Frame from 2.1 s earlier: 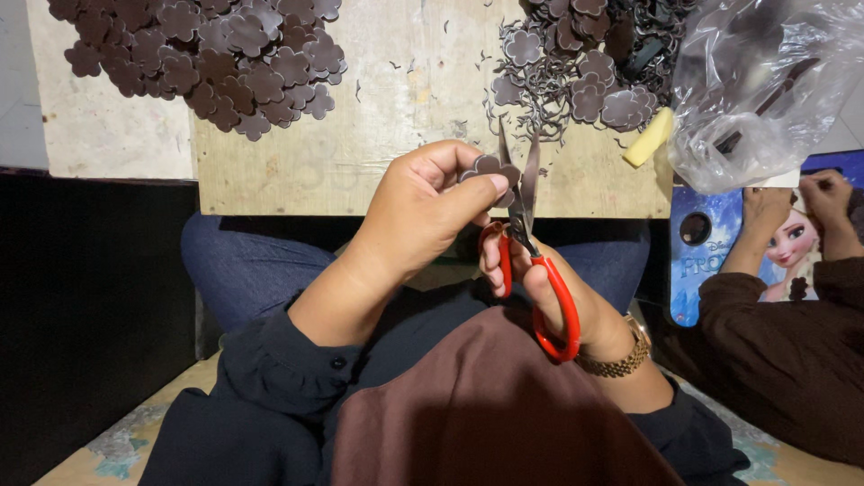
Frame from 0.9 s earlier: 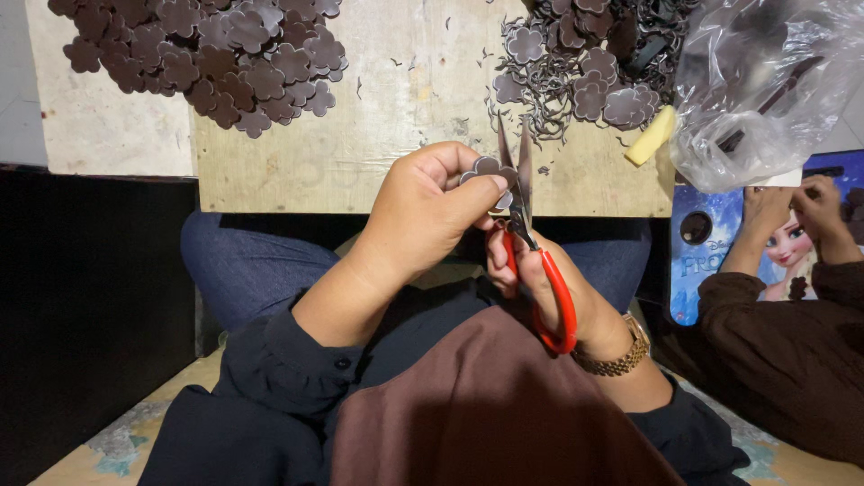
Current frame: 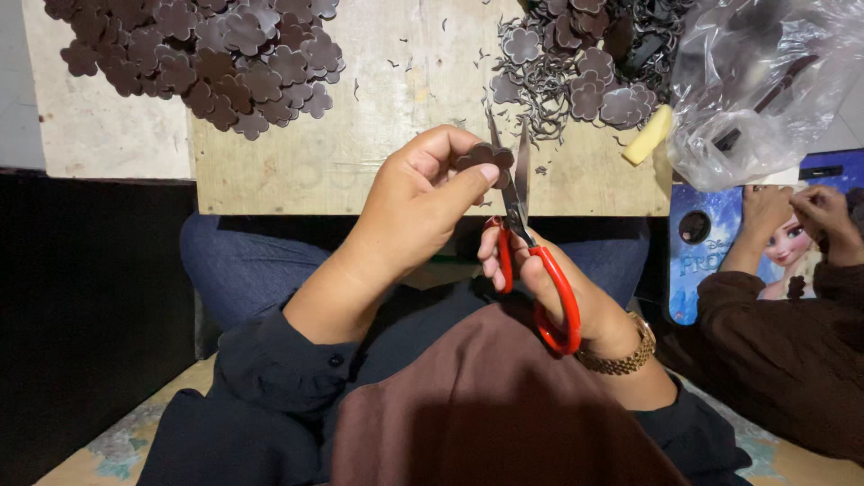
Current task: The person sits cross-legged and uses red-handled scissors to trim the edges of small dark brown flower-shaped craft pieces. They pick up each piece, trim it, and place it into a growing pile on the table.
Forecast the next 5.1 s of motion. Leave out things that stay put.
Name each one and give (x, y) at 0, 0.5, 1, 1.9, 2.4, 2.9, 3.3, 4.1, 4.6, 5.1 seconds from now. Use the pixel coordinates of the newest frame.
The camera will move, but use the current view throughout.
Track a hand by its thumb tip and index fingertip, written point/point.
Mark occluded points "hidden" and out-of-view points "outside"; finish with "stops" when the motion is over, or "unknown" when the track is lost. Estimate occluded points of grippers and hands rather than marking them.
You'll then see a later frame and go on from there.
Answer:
left hand: (490, 172)/(492, 161) (492, 175)/(486, 159) (482, 179)/(491, 159) (492, 176)/(478, 145) (493, 178)/(483, 144) (493, 178)/(477, 144) (494, 182)/(473, 149) (492, 183)/(467, 148) (481, 173)/(477, 160) (489, 185)/(487, 186)
right hand: (535, 260)/(483, 255) (532, 266)/(478, 256) (550, 258)/(479, 261) (530, 272)/(475, 260) (530, 265)/(484, 263) (530, 271)/(476, 260) (530, 264)/(492, 272) (528, 289)/(479, 265) (541, 277)/(476, 255) (534, 271)/(475, 256)

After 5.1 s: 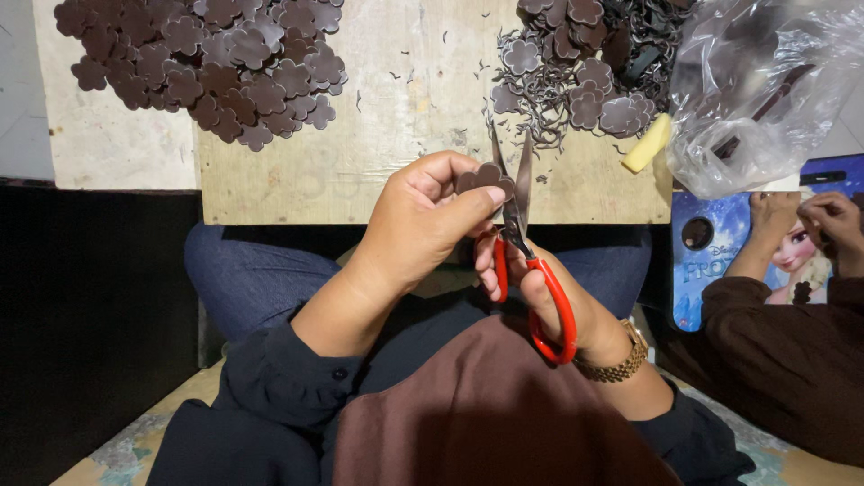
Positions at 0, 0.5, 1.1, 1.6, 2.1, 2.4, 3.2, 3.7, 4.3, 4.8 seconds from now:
brown flower-shaped piece: (486, 186) (481, 192) (480, 184) (476, 188) (479, 184) (477, 185) (486, 186) (500, 200) (506, 205) (509, 210)
left hand: (490, 195)/(488, 196) (489, 196)/(488, 195) (490, 200)/(485, 194) (485, 205)/(481, 197) (483, 195)/(482, 191) (480, 195)/(474, 190) (488, 197)/(481, 191) (503, 213)/(493, 207) (503, 204)/(499, 202) (505, 205)/(501, 206)
right hand: (536, 280)/(477, 265) (531, 273)/(483, 274) (522, 294)/(479, 275) (530, 293)/(482, 271) (536, 276)/(505, 285) (534, 273)/(506, 285) (536, 276)/(493, 274) (539, 295)/(473, 250) (542, 275)/(480, 260) (549, 279)/(475, 252)

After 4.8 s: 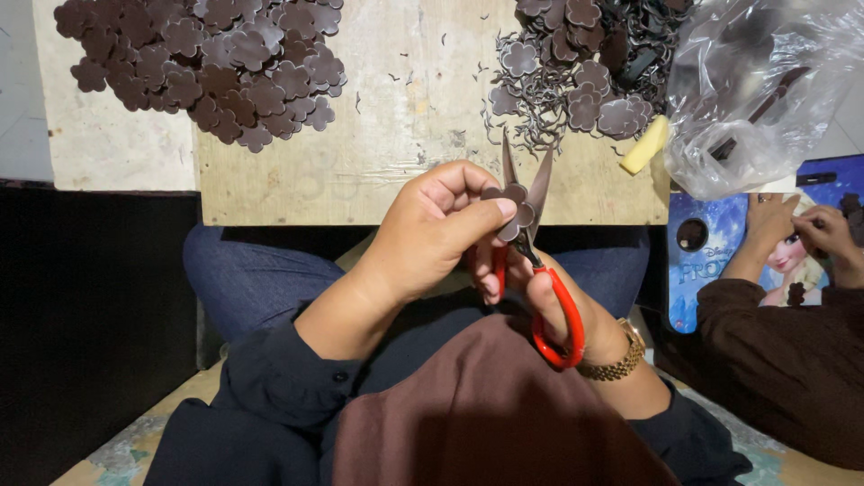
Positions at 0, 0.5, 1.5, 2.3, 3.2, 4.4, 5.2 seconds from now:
red-handled scissors: (525, 248) (523, 246) (517, 242) (514, 242) (516, 240) (529, 217) (622, 183)
brown flower-shaped piece: (508, 211) (509, 205) (503, 197) (493, 201) (471, 193) (480, 179) hidden
left hand: (503, 206)/(500, 207) (500, 199)/(494, 199) (496, 183)/(495, 185) (486, 185)/(486, 185) (477, 183)/(487, 164) (465, 171)/(480, 152) (261, 58)/(239, 31)
right hand: (547, 279)/(474, 252) (538, 265)/(485, 252) (524, 261)/(487, 273) (522, 278)/(489, 274) (521, 267)/(496, 274) (532, 234)/(501, 251) (620, 185)/(583, 198)

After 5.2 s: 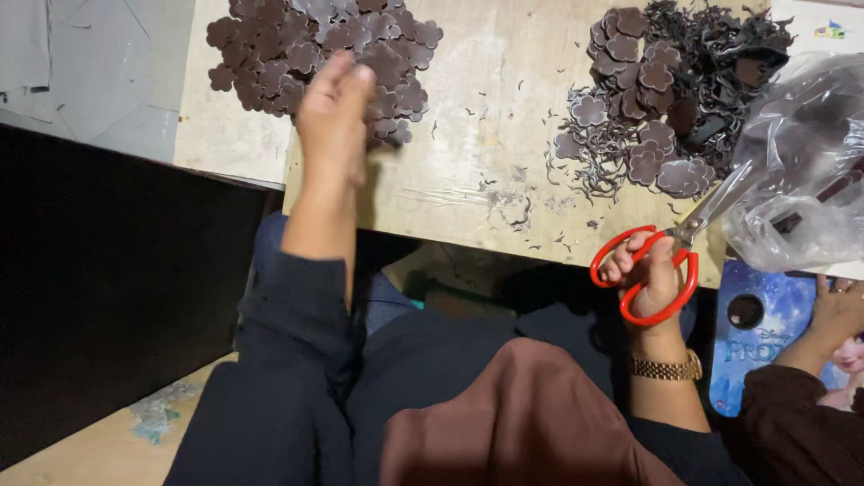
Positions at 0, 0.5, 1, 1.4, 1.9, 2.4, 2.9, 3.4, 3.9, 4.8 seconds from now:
red-handled scissors: (675, 239) (694, 225) (720, 208) (711, 207) (608, 154) (593, 154) (652, 159) (658, 147) (652, 146) (650, 150)
left hand: (365, 81)/(351, 58) (519, 247)/(473, 155) (620, 158)/(582, 89) (608, 114)/(607, 90) (597, 105)/(594, 93) (595, 99)/(593, 84) (592, 91)/(595, 56) (594, 108)/(600, 96) (594, 109)/(601, 100) (590, 115)/(595, 106)
right hand: (674, 240)/(634, 248) (689, 225)/(651, 232) (707, 207)/(670, 214) (693, 189)/(668, 209) (634, 173)/(654, 160) (619, 193)/(635, 159) (630, 168)/(669, 150) (635, 162)/(678, 142) (632, 166)/(671, 151) (631, 168)/(670, 152)

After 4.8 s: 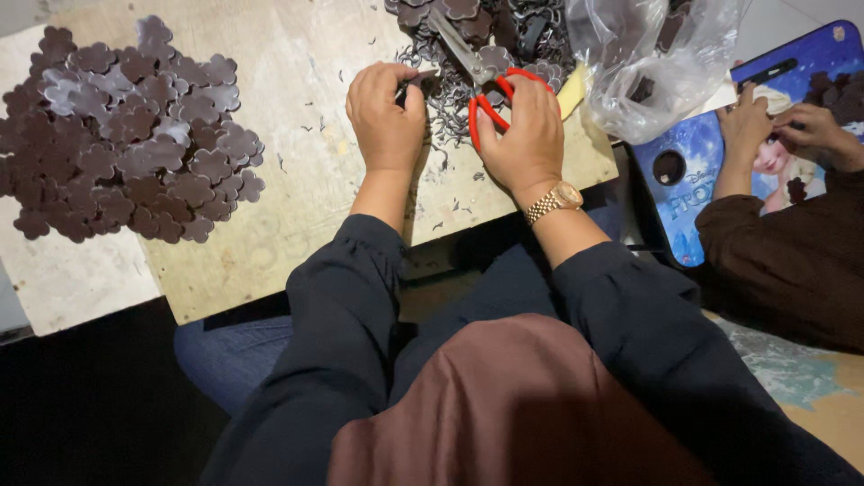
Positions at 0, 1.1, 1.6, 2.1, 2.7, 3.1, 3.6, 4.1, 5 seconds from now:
red-handled scissors: (487, 82) (488, 82) (488, 83) (484, 82) (485, 83) (490, 80) (493, 93) (443, 98) (450, 132)
brown flower-shaped piece: (421, 77) (423, 74) (421, 72) (423, 72) (415, 72) (414, 74) (416, 102) (400, 119) (387, 139)
left hand: (414, 77)/(412, 67) (418, 72)/(414, 58) (416, 72)/(407, 51) (412, 66)/(407, 47) (413, 66)/(402, 48) (407, 86)/(389, 64) (405, 114)/(399, 102) (391, 129)/(385, 124) (383, 139)/(374, 130)
right hand: (481, 109)/(505, 77) (483, 109)/(505, 77) (482, 109)/(506, 76) (479, 104)/(504, 73) (479, 103)/(504, 68) (478, 103)/(506, 70) (480, 117)/(510, 79) (456, 129)/(466, 79) (454, 160)/(469, 121)

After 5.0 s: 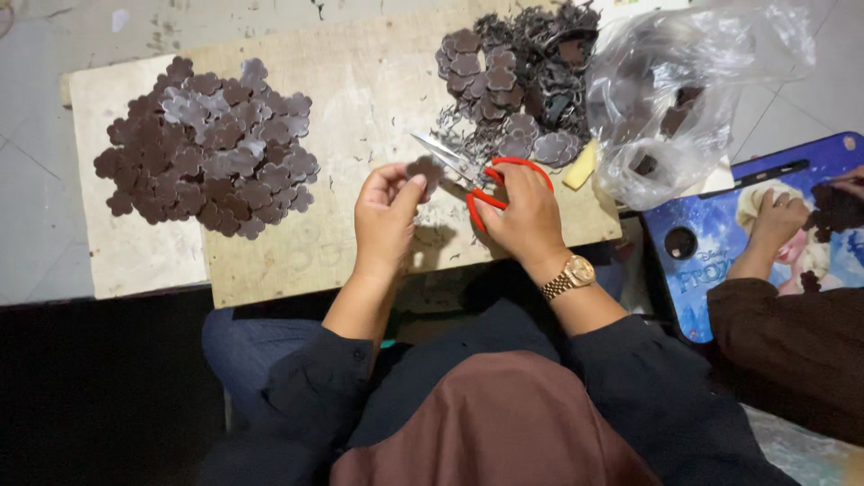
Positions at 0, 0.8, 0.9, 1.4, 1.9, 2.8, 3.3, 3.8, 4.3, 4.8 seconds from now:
red-handled scissors: (477, 177) (486, 165) stops
brown flower-shaped piece: (424, 174) (428, 172) (435, 174) (441, 181) (444, 180) (444, 174) (448, 177) stops
left hand: (421, 174)/(415, 166) (428, 167)/(426, 162) (437, 166)/(434, 161) (443, 177)/(440, 170) (443, 180)/(441, 175) (445, 173)/(441, 169) (447, 178)/(443, 175) stops
right hand: (477, 200)/(494, 170) (486, 180)/(506, 153) (485, 180)/(507, 153) stops

